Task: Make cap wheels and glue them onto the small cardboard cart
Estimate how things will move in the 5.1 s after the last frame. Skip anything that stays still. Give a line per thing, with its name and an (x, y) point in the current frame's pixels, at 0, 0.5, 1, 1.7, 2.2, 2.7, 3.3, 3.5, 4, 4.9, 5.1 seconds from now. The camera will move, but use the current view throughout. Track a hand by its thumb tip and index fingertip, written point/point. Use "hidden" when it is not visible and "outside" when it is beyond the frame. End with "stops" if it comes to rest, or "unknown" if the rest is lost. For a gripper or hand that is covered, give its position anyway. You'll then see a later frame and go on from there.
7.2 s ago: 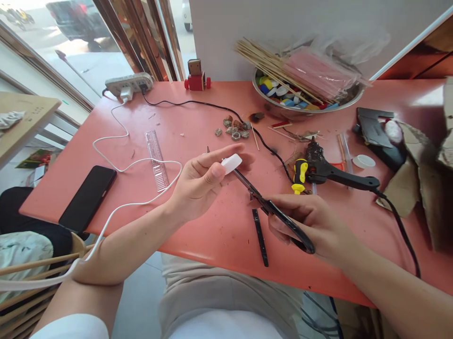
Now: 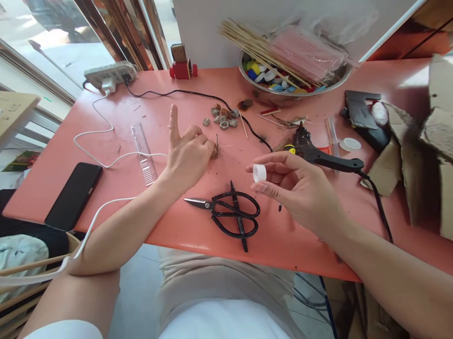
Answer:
white plastic bottle cap: (259, 172) (262, 165) (255, 172) (254, 175) (256, 174) (256, 174) (253, 176) (252, 177) (249, 177) (254, 182) (256, 183)
small cardboard cart: (214, 150) (228, 173) (231, 180) (230, 181) (229, 180) (231, 179) (230, 180) (229, 180) (231, 180) stops
left hand: (219, 147)/(210, 158) (224, 173)/(227, 180) (227, 176)/(231, 186) (225, 178)/(225, 188) (222, 174)/(222, 186) (224, 171)/(220, 188) (220, 171)/(217, 186) (221, 173)/(217, 188) (224, 171)/(222, 189) (224, 174)/(222, 192) (223, 174)/(220, 193)
right hand: (243, 185)/(249, 167) (262, 173)/(249, 160) (247, 183)/(243, 167) (243, 183)/(241, 169) (239, 186)/(240, 173) (237, 190)/(242, 176) (239, 186)/(241, 174) (240, 185)/(240, 173) (241, 187)/(238, 172) (249, 191)/(244, 179) (249, 191)/(246, 179)

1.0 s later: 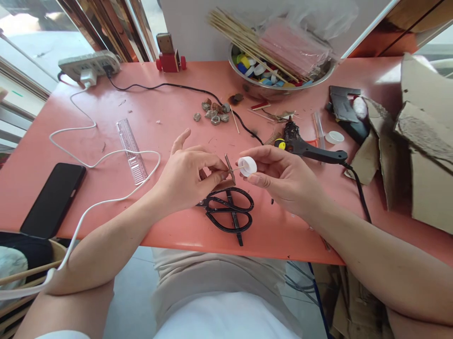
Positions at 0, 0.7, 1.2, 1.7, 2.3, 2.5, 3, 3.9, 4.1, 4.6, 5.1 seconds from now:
white plastic bottle cap: (247, 166) (246, 170) (248, 168) (248, 168) (246, 170) (245, 171) (242, 172) (247, 176) stops
left hand: (219, 171)/(224, 182) (218, 174)/(218, 184) (214, 169)/(215, 182) (217, 166)/(213, 184) (213, 167)/(210, 182) (214, 169)/(210, 184) (217, 166)/(215, 185) (216, 169)/(215, 188) stops
right hand: (241, 177)/(235, 161) (236, 177)/(234, 164) (233, 181)/(233, 167) (231, 185)/(234, 171) (232, 181)/(233, 168) (233, 180)/(232, 168) (234, 182)/(231, 167) (242, 185)/(237, 174) (242, 186)/(238, 174) (243, 185)/(242, 180) (243, 188)/(243, 179)

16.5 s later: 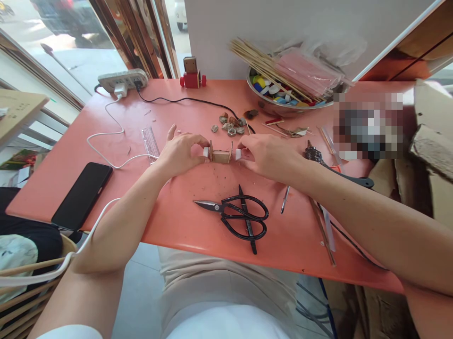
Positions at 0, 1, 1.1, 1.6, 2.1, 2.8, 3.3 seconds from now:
left hand: (202, 158)/(207, 151) (211, 155)/(213, 150) (211, 155)/(213, 150) (210, 154)/(213, 151) (210, 156)/(213, 150) (213, 164)/(217, 143) (207, 161)/(211, 154)
right hand: (239, 155)/(236, 155) (228, 154)/(221, 145) (227, 154)/(221, 145) (225, 154)/(222, 145) (222, 155)/(221, 150) (237, 159)/(231, 152) (241, 158)/(234, 154)

